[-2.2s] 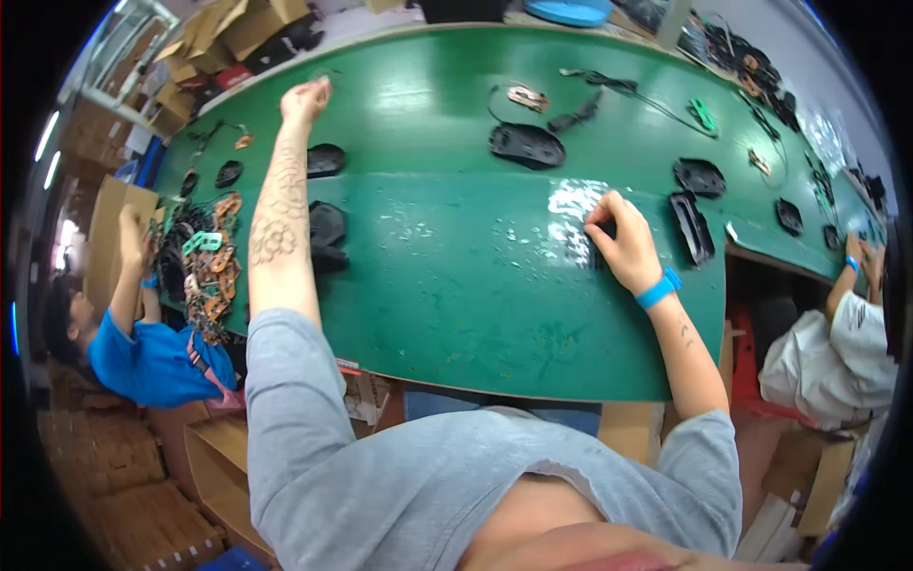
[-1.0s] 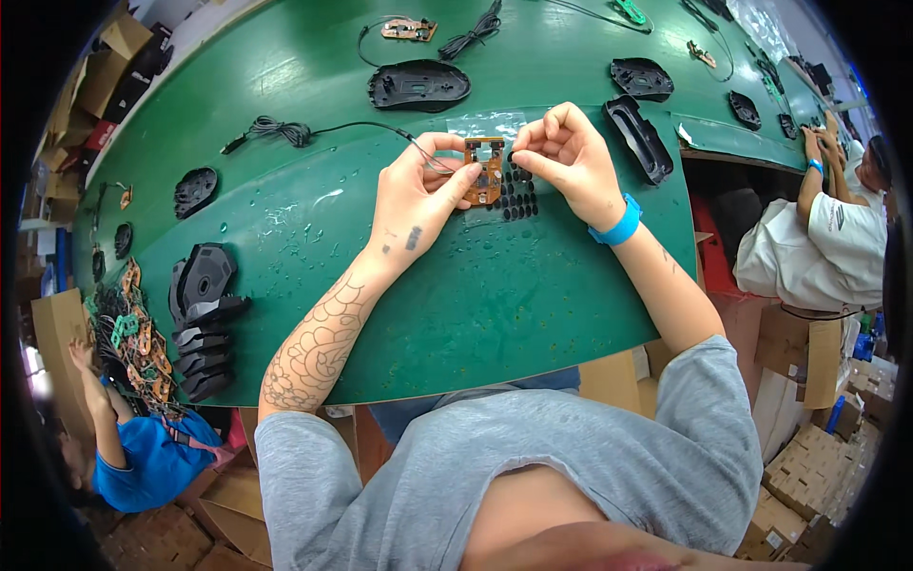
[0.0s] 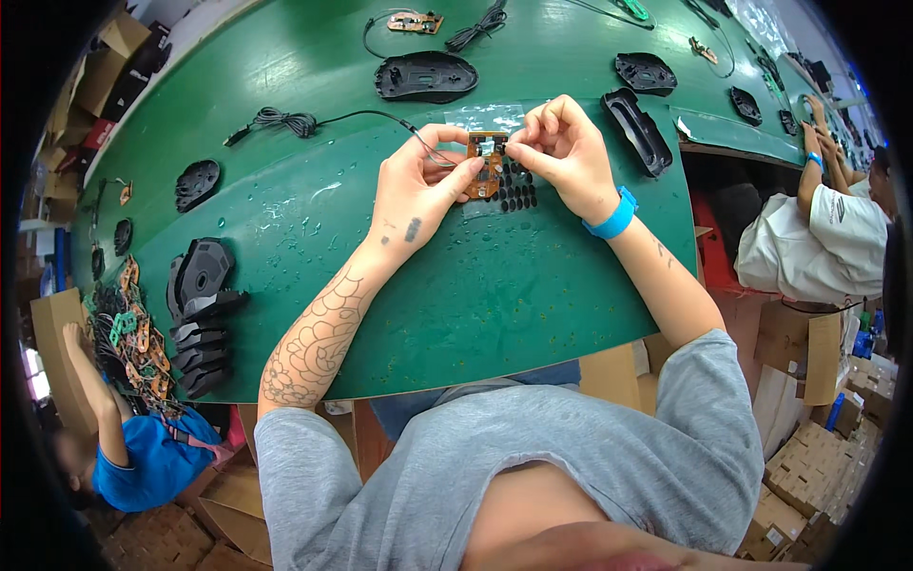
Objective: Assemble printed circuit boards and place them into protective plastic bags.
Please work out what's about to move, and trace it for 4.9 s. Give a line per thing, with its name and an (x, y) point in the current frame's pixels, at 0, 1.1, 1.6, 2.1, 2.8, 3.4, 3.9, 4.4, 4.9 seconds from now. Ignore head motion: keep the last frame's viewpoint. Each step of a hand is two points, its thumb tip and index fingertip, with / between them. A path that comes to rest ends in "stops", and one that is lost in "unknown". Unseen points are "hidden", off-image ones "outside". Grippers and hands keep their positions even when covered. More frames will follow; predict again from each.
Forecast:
orange mouse circuit board with black USB cable: (486, 164) (508, 127) (503, 133) (497, 142) (496, 144) (491, 145) (303, 109) (216, 109) (201, 118)
left hand: (477, 169)/(469, 145) (468, 185)/(463, 178) (475, 184)/(474, 188) (468, 144)/(453, 139) (467, 139)/(451, 133) (471, 142)/(456, 120) (120, 56)/(122, 52) (201, 119)/(198, 112) (152, 189)/(149, 183)
right hand: (514, 155)/(548, 135) (538, 121)/(554, 109) (530, 127)/(542, 111) (522, 135)/(516, 112) (522, 136)/(513, 113) (520, 140)/(510, 118) (498, 170)/(484, 150) (501, 173)/(488, 160) (506, 171)/(494, 163)

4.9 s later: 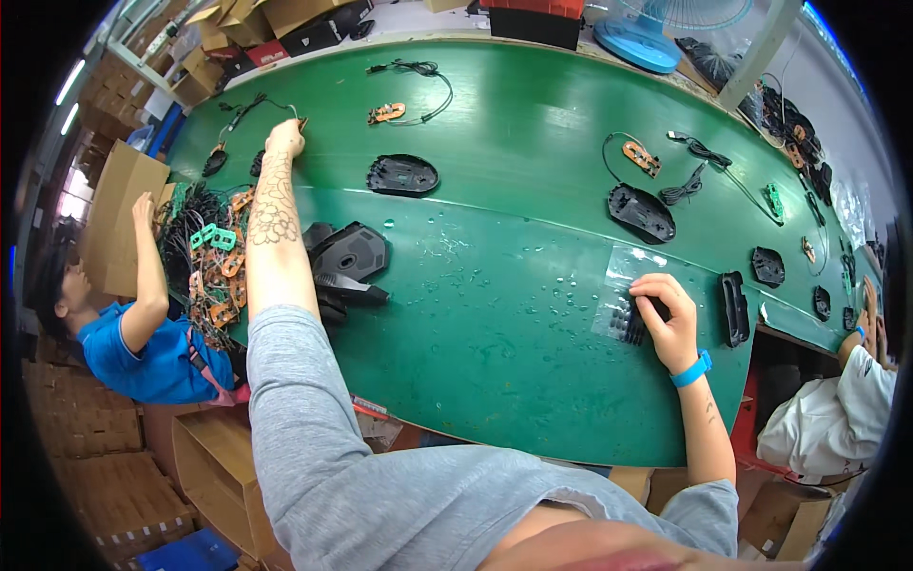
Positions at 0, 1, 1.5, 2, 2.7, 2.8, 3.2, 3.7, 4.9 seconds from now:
orange and green mouse circuit board with black USB cable: (300, 124) (786, 357) (650, 295) (643, 289) (665, 292) (662, 298) (658, 304) (659, 304) (675, 283)
left hand: (302, 137)/(300, 130) (598, 139)/(585, 119) (629, 283)/(621, 279) (627, 284)/(625, 273) (626, 284)/(634, 268) (624, 288)/(633, 270) (624, 297)/(638, 276) (624, 301)/(642, 278) (611, 299)/(618, 293)
right hand: (639, 306)/(634, 296) (650, 298)/(650, 282) (646, 300)/(652, 290) (647, 301)/(655, 295) (655, 297)/(677, 296) (654, 294)/(678, 292) (653, 294)/(678, 293) (652, 294)/(676, 293) (678, 276)/(692, 277)

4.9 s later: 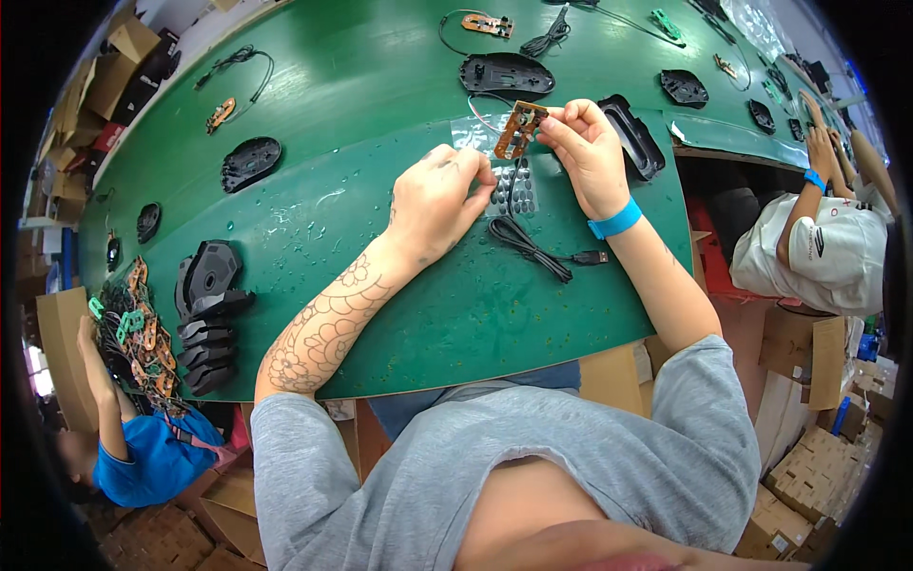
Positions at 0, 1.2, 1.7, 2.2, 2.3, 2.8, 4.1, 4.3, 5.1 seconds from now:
orange and green mouse circuit board with black USB cable: (519, 130) (505, 156) (500, 155) (500, 153) (499, 154) (497, 151) (497, 154) (496, 154) (458, 99)
left hand: (478, 184)/(477, 174) (477, 158)/(463, 133) (471, 158)/(451, 130) (467, 156)/(437, 131) (466, 157)/(435, 135) (468, 162)/(436, 150) (463, 163)/(442, 155) (461, 161)/(441, 156) (422, 106)/(378, 114)
right hand: (548, 126)/(567, 122) (522, 146)/(536, 131) (516, 146)/(530, 130) (516, 144)/(530, 128) (515, 145)/(529, 128) (515, 141)/(531, 130) (513, 143)/(527, 134) (510, 144)/(525, 134) (522, 136)/(529, 110)

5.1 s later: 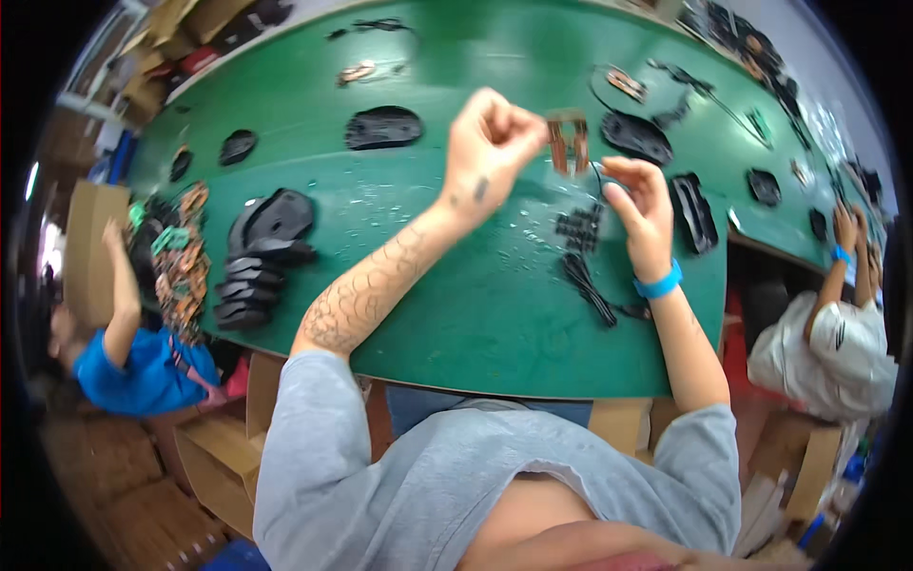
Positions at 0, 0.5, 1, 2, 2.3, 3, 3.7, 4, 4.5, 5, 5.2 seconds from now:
orange and green mouse circuit board with black USB cable: (568, 141) (361, 94) (258, 95) (271, 96) stops
orange and green mouse circuit board with black USB cable: hidden hidden (159, 174) (159, 174) hidden hidden hidden hidden (200, 159) (101, 78) (175, 45)

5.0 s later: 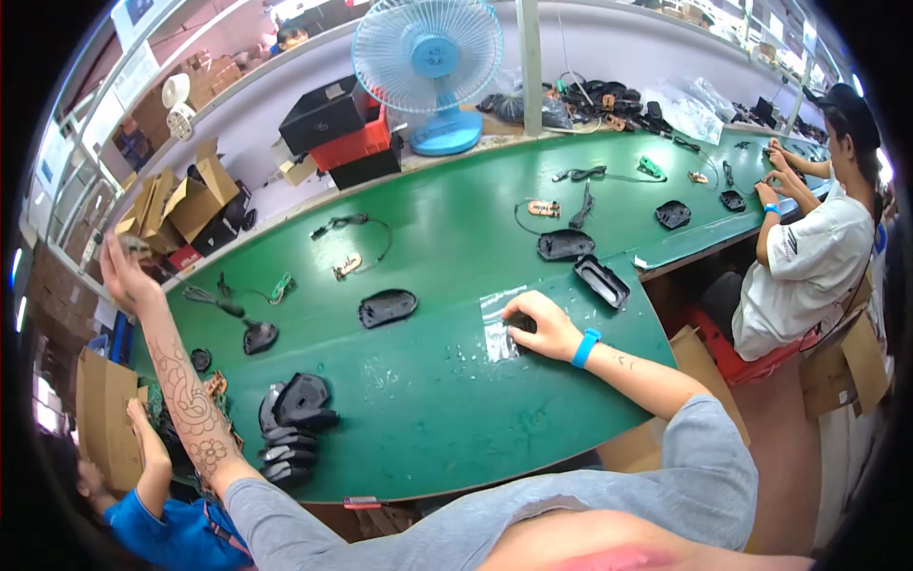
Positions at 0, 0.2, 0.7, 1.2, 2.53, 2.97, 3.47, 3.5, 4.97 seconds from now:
orange and green mouse circuit board with black USB cable: (131, 246) (223, 242) (423, 271) (487, 319) (500, 319) (501, 321) hidden hidden (486, 329)
left hand: (109, 243)/(114, 233) (187, 232)/(196, 214) (417, 263)/(437, 250) (485, 325)/(481, 309) (494, 328)/(493, 310) (494, 330)/(491, 310) unknown
right hand: (515, 332)/(508, 317) (517, 329)/(508, 316) (521, 327)/(511, 314) (522, 329)/(515, 317) (525, 331)/(524, 320) (524, 334)/(522, 324) (529, 327)/(534, 317) (531, 326)/(536, 316) (518, 307)/(530, 293)

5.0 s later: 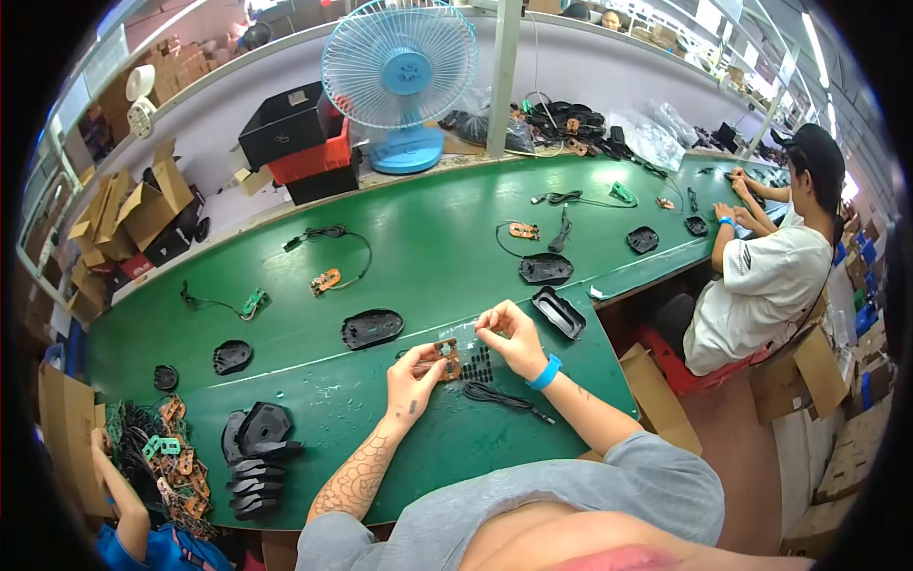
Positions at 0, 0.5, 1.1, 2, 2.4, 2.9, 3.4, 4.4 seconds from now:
orange and green mouse circuit board with black USB cable: (447, 360) (452, 369) (454, 370) (455, 371) (465, 343) (467, 332) (463, 338) (456, 352)
left hand: (443, 368)/(440, 349) (443, 375)/(439, 356) (449, 378)/(444, 360) (450, 381)/(445, 359) (448, 371)/(440, 347) (462, 377)/(459, 373) (466, 379)/(456, 387) (435, 356)/(426, 353)
right hand: (479, 341)/(492, 327) (474, 362)/(486, 349) (473, 362)/(490, 343) (469, 363)/(489, 347) (482, 340)/(499, 335) (488, 332)/(501, 330) (481, 336)/(494, 332) (471, 349)/(486, 343)

